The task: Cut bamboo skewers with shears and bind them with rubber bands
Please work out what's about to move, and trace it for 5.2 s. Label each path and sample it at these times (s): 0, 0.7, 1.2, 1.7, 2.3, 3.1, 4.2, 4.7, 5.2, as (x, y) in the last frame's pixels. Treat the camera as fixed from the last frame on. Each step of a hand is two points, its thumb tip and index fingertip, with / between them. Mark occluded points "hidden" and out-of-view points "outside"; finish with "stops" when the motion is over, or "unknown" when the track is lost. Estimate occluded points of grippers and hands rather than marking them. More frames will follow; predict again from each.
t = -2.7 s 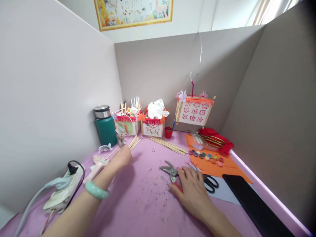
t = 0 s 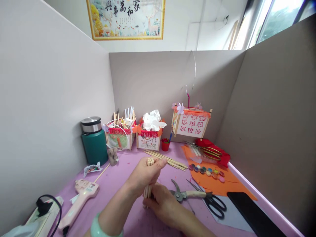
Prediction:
red-handled shears: (180, 200) (180, 200) (180, 200) (180, 209) (186, 184) (178, 196) stops
bundle of cut bamboo skewers: (149, 180) (149, 179) (138, 185) (125, 192) (124, 185) (128, 174) (114, 185) stops
small red cup: (165, 145) (165, 145) (165, 145) (165, 145) (165, 145) (164, 144) (148, 183) (149, 188) (148, 188)
blue paintbrushes: (171, 136) (171, 136) (171, 136) (171, 136) (171, 136) (170, 135) (160, 175) (159, 171) (156, 174)
right hand: (148, 202)/(148, 199) (148, 203)/(150, 200) (157, 204)/(158, 198) (187, 233)/(175, 209) (185, 194)/(182, 186) (167, 143)/(168, 142) (157, 193)/(155, 193) (159, 182)/(161, 183) (154, 185)/(147, 184)

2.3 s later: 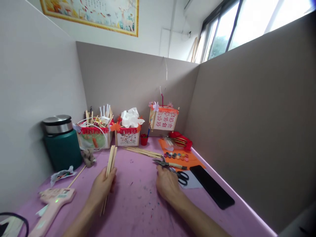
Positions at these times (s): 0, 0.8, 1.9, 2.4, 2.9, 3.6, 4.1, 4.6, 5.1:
red-handled shears: (162, 165) (156, 175) stops
bundle of cut bamboo skewers: (108, 179) (110, 172) (98, 180) stops
small red cup: (144, 140) (143, 139) (130, 172) (131, 177) (131, 177) (131, 176) (133, 177) stops
blue paintbrushes: (149, 132) (148, 130) (141, 165) (140, 161) (138, 164) (144, 154) (145, 152) (154, 143) (131, 167)
magenta yarn flower with green stem: hidden hidden (130, 172) (134, 172) (130, 175) (132, 169) (130, 166) (124, 163) (125, 164)
left hand: (118, 168)/(115, 176) (113, 174)/(114, 174) (131, 178)/(129, 169) (132, 174)/(132, 175) (133, 181)/(132, 175) (135, 179)/(132, 165) (133, 166)/(132, 160) (122, 159)/(123, 162) (127, 160)/(128, 166)
right hand: (162, 176)/(159, 171) (147, 139)/(147, 137) (140, 180)/(138, 181) (141, 170)/(142, 171) (136, 174)/(130, 174) (139, 165)/(137, 164) (136, 158)/(136, 165) (151, 139)/(146, 148) (133, 168)/(127, 168)

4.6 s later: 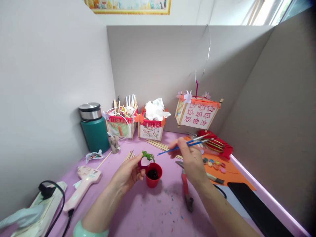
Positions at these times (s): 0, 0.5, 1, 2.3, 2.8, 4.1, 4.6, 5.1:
blue paintbrushes: (184, 145) (153, 167) (163, 154) (160, 155) (161, 163) (166, 152) (178, 143) (176, 154)
magenta yarn flower with green stem: (145, 159) (145, 161) (148, 163) (143, 160) (139, 155) (120, 107) hidden hidden
left hand: (143, 154)/(143, 158) (148, 158)/(148, 164) (150, 158)/(150, 160) (141, 155)/(141, 159) (138, 153)/(139, 153) (123, 109)/(123, 105) (125, 110)/(121, 106) (154, 157)/(156, 154)
right hand: (181, 139)/(172, 148) (154, 168)/(148, 167) (156, 161)/(156, 163) (153, 164)/(154, 173) (158, 169)/(160, 177) (162, 154)/(164, 161) (173, 143)/(170, 151) (173, 148)/(171, 156)

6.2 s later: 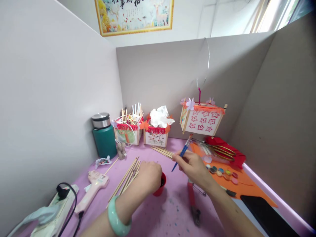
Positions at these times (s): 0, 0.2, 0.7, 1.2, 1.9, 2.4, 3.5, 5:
small red cup: (159, 185) (159, 185) (159, 185) (159, 185) (157, 183) (160, 184) (163, 175) (166, 178)
blue paintbrushes: (183, 152) (185, 154) (185, 155) (178, 156) (165, 166) (167, 164) (169, 163) (171, 163)
bunch of black rubber bands: hidden hidden hidden hidden (148, 165) (153, 177) (159, 211) (159, 211)
left hand: (158, 179)/(160, 182) (158, 176)/(160, 180) (155, 174)/(159, 176) (158, 172)/(158, 175) (149, 163)/(148, 163) (158, 173)/(154, 176) (160, 172)/(160, 177) unknown
right hand: (174, 155)/(174, 161) (175, 154)/(175, 161) (174, 155)/(174, 162) (167, 159)/(165, 165) (160, 173)/(162, 179) (164, 173)/(165, 179) (168, 168)/(168, 171) (170, 168)/(171, 173)

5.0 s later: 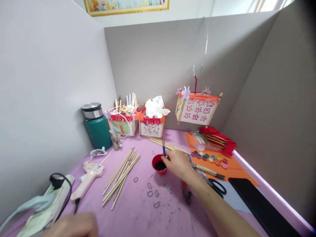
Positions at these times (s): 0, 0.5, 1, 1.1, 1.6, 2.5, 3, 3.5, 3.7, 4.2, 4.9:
bundle of cut bamboo skewers: (121, 176) (121, 176) (121, 176) (121, 176) (121, 176) (121, 176) (121, 176) (121, 176) (121, 176) (122, 168) (119, 170)
small red cup: (160, 165) (156, 167) (150, 170) (149, 171) (154, 168) (165, 147) (164, 133) stops
blue paintbrushes: (164, 149) (160, 152) (155, 156) (154, 157) (157, 153) (174, 134) (172, 123) (168, 124) stops
pair of black rubber bands: hidden hidden hidden hidden hidden (145, 165) (155, 179) (149, 176) stops
right hand: (164, 156)/(165, 160) (161, 158)/(163, 162) (154, 160)/(156, 165) (153, 162)/(154, 166) (157, 159)/(157, 163) (169, 140)/(170, 145) (170, 131)/(173, 129) unknown

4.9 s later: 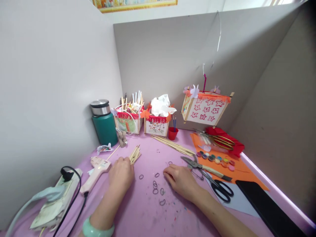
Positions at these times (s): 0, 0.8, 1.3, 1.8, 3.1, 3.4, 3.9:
single cut bamboo skewer: hidden hidden (137, 152) (140, 164) (141, 160) (135, 157) (149, 172)
single cut bamboo skewer: hidden hidden (140, 151) (143, 164) (148, 151) (184, 158) (158, 171)
left hand: (130, 163)/(128, 165) (131, 160)/(129, 167) (141, 148)/(143, 146) (143, 152)/(148, 150) (137, 146)/(139, 141) (136, 145)/(140, 142) (153, 158)/(160, 158)
right hand: (167, 173)/(165, 177) (167, 173)/(167, 177) (166, 170)/(162, 174) (159, 174)/(154, 178) (168, 167)/(160, 161) (203, 150)/(195, 151) (157, 170)/(156, 176)

